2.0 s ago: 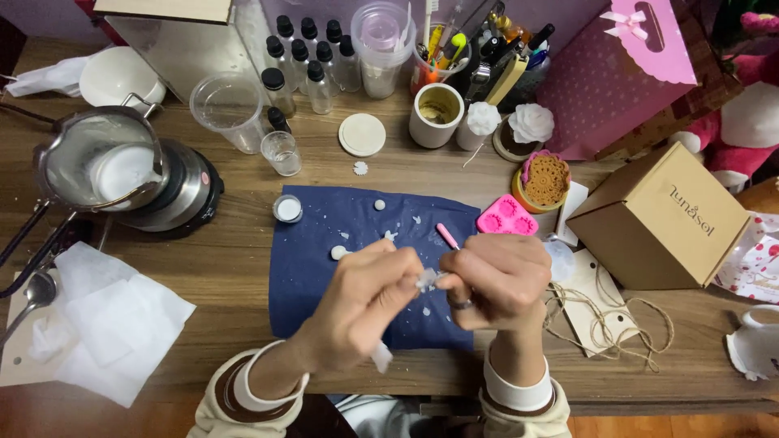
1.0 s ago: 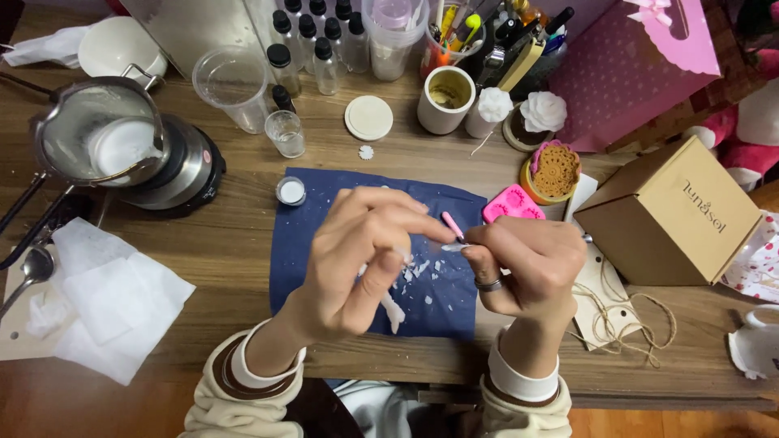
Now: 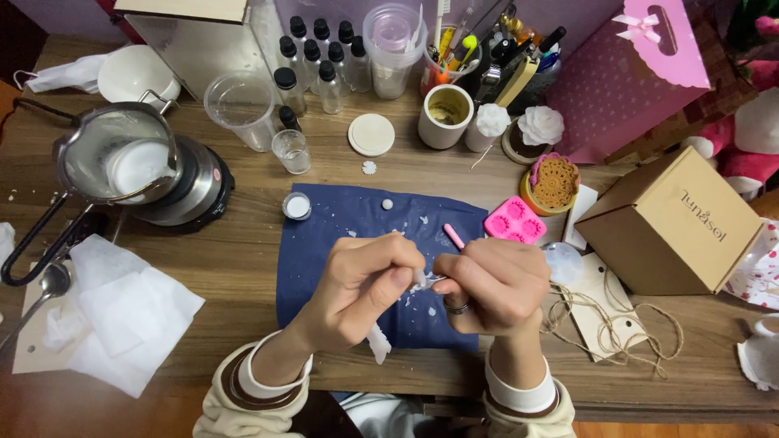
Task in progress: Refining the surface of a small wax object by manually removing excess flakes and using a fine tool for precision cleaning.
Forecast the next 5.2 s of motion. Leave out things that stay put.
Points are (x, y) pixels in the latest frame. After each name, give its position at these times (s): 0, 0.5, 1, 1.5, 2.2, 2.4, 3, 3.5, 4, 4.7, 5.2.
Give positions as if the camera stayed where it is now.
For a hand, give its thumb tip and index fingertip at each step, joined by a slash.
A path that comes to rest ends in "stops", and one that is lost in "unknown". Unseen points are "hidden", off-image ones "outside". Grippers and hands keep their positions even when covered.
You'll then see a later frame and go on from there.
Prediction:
small white wax flower: (419, 277) (428, 280) (430, 276) (435, 293) hidden hidden hidden hidden (393, 236) (401, 242) (394, 258)
thin metal sculpting tool: (438, 279) (442, 275) (442, 271) (441, 284) (465, 290) (470, 301) (428, 326) (414, 229) (437, 246) (433, 248) (418, 264)
torn strip of white tissue: (379, 341) (402, 345) (415, 327) (433, 317) (353, 311) (355, 312) (359, 257) (362, 223) (386, 293) (381, 296) (349, 321)
left hand: (407, 267)/(416, 296) (414, 266)/(423, 299) (406, 262)/(424, 286) (412, 291)/(410, 298) (319, 291)/(373, 268) (336, 272)/(374, 255) (346, 211)/(352, 240) (365, 203)/(368, 202) (399, 263)/(419, 233) (390, 239)/(401, 235) (381, 248)/(383, 251)
right hand: (439, 286)/(438, 279) (442, 283)/(440, 277) (443, 283)/(440, 277) (449, 284)/(433, 287) (441, 295)/(411, 273) (441, 302)/(448, 309) (385, 340)/(387, 329) (413, 237)/(404, 229) (435, 243)/(424, 239) (437, 249)/(422, 224) (427, 264)/(409, 237)

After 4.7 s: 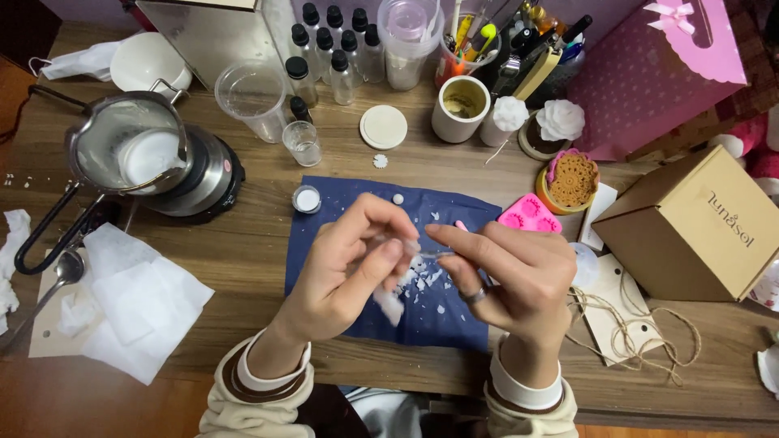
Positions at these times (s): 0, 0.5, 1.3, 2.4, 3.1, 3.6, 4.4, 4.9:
small white wax flower: (410, 247) (403, 265) (415, 297) (420, 259) (418, 249) (416, 241) (427, 276) (439, 277)
thin metal sculpting tool: (444, 254) (428, 272) (436, 290) (440, 265) (459, 258) (447, 256) (443, 268) (450, 267)
torn strip of white tissue: (388, 303) (355, 330) (416, 351) (422, 309) (430, 337) (406, 288) (407, 321) (406, 334)
left hand: (399, 244)/(411, 240) (390, 255)/(392, 257) (407, 288)/(403, 294) (401, 256)/(414, 244) (423, 287)/(445, 267) (399, 233)/(412, 230) (414, 268)/(424, 265) (422, 277)/(431, 279)
right hand: (448, 257)/(433, 229) (437, 272)/(419, 242) (458, 288)/(416, 259) (449, 267)/(428, 243) (465, 263)/(441, 238) (449, 254)/(436, 237) (449, 267)/(428, 248) (463, 272)/(429, 239)

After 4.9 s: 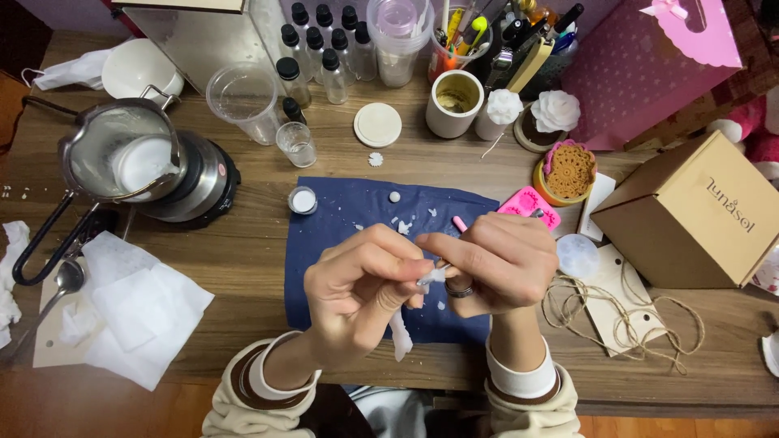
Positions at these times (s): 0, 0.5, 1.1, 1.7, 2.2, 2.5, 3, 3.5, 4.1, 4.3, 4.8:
small white wax flower: (431, 276) (396, 244) (397, 263) (413, 264) (419, 255) (422, 250) (365, 232) (394, 243) (416, 275) (419, 282) (423, 277)
thin metal sculpting tool: (443, 265) (437, 266) (429, 267) (434, 266) (446, 254) (439, 253) (444, 254) (422, 258) (433, 265) (437, 270) (441, 264)
torn strip of white tissue: (399, 335) (374, 302) (380, 313) (393, 328) (370, 300) (341, 280) (349, 257) (382, 296) (394, 332) (394, 341) (399, 343)
left hand: (414, 277)/(424, 279) (384, 248)/(385, 239) (384, 264)/(395, 261) (390, 281)/(410, 278) (370, 251)/(411, 229) (421, 258)/(411, 247) (377, 258)/(376, 210) (385, 242)/(404, 225) (404, 273)/(419, 267) (408, 279)/(430, 277) (420, 283)/(432, 262)
right hand: (455, 271)/(421, 238) (436, 256)/(414, 227) (435, 272)/(407, 236) (450, 265)/(417, 234) (453, 251)/(431, 222) (440, 253)/(428, 220) (446, 252)/(437, 226) (435, 257)/(418, 236) (448, 262)/(422, 236) (448, 264)/(421, 239) (459, 251)/(427, 231)

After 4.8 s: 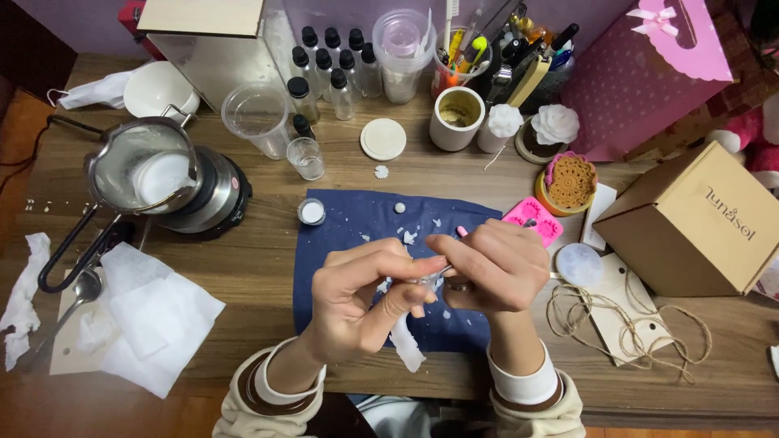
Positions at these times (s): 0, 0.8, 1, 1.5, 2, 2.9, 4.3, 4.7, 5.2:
small white wax flower: (428, 280) (419, 258) (413, 256) (397, 251) (381, 247) (391, 276) (422, 287) (429, 301) (420, 310)
thin metal sculpting tool: (446, 269) (483, 248) (472, 256) (496, 258) (448, 260) (422, 277) (450, 276) (451, 285) (445, 292)
torn strip of white tissue: (407, 343) (413, 318) (413, 334) (388, 298) (417, 285) (356, 329) (403, 329) (397, 351) (395, 357)
left hand: (425, 286)/(437, 266) (426, 264)/(433, 224) (445, 278)/(457, 253) (405, 232)/(411, 231) (409, 256)/(413, 224) (372, 266)/(404, 268) (393, 272)/(400, 261) (410, 289)/(418, 288) (405, 299)/(415, 298)
right hand: (462, 256)/(432, 238) (469, 256)/(470, 231) (452, 264)/(460, 242) (473, 264)/(482, 243) (463, 260)/(449, 240) (418, 284)/(424, 259) (451, 285)/(450, 256) (451, 295)/(445, 264) (444, 307)/(438, 271)

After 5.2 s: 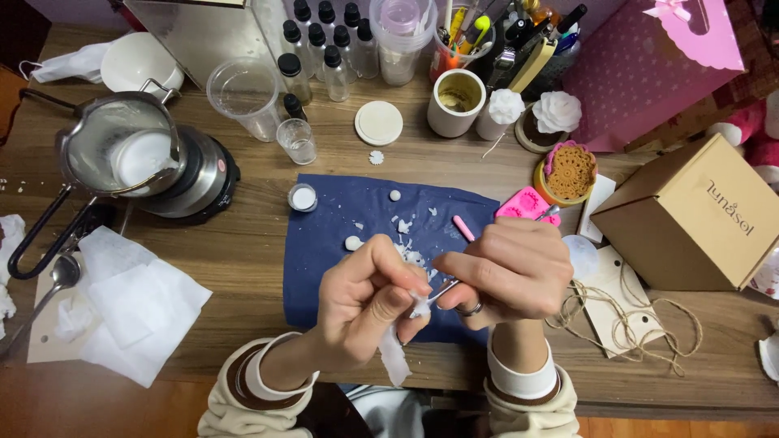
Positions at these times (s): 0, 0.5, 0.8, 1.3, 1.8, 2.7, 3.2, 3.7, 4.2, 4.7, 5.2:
small white wax flower: (420, 305) (425, 300) (424, 292) (373, 292) (349, 292) (354, 297) (354, 295) (348, 273) (405, 220) (388, 231) (379, 257)
thin metal sculpting tool: (447, 287) (450, 279) (452, 272) (466, 280) (464, 331) (458, 336) (458, 336) (472, 323) (438, 243) (405, 240) (400, 272)
torn strip of white tissue: (393, 355) (402, 357) (400, 355) (374, 312) (343, 313) (347, 320) (340, 312) (351, 318) (404, 274) hidden hidden
left hand: (405, 294)/(414, 292) (404, 297)/(423, 297) (404, 292)/(428, 287) (380, 269)/(393, 268) (352, 291)/(360, 289) (356, 300)/(365, 301) (355, 299)/(362, 299) (347, 278)/(358, 268) (404, 222)/(425, 228) (382, 226)/(410, 213) (374, 249)/(396, 237)
right hand: (447, 303)/(439, 264) (451, 295)/(441, 252) (451, 285)/(444, 247) (424, 267)/(441, 276) (419, 316)/(439, 327) (411, 320)/(434, 331) (413, 320)/(433, 330) (431, 312)/(435, 318) (447, 240)/(432, 251) (411, 250)/(405, 269) (405, 277)/(402, 290)

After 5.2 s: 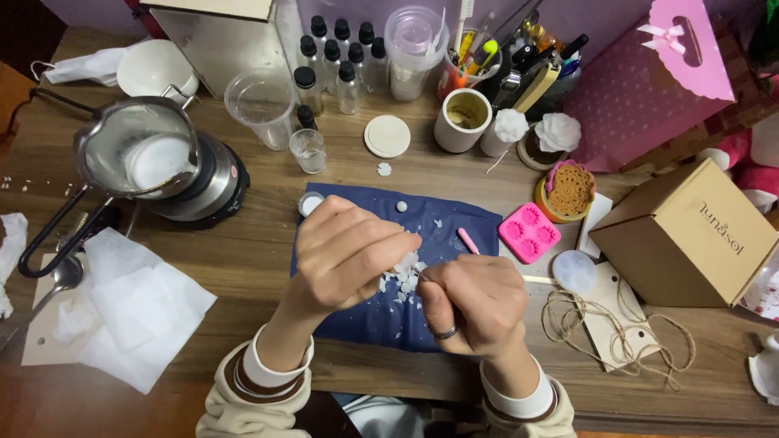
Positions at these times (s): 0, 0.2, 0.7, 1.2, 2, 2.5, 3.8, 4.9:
small white wax flower: (407, 262) (404, 261) (407, 278) (413, 279) (422, 243) (418, 243) hidden (418, 252)
thin metal sculpting tool: (421, 277) (417, 276) (415, 287) (423, 273) (437, 250) (443, 253) hidden (437, 272)
torn strip of white tissue: hidden hidden hidden hidden (385, 252) (397, 291) hidden (403, 294)
left hand: (403, 253)/(422, 243) (402, 253)/(421, 242) (406, 268)/(425, 263) (414, 278)/(438, 263) (427, 250)/(426, 240) (406, 242)/(429, 244) (413, 229)/(426, 236) (412, 244)/(411, 259)
right hand: (427, 282)/(421, 295) (424, 283)/(420, 297) (425, 289)/(423, 310) (423, 279)/(417, 302) (454, 250)/(445, 252) (460, 258)/(443, 252) (504, 230)/(443, 199) (456, 265)/(428, 235)

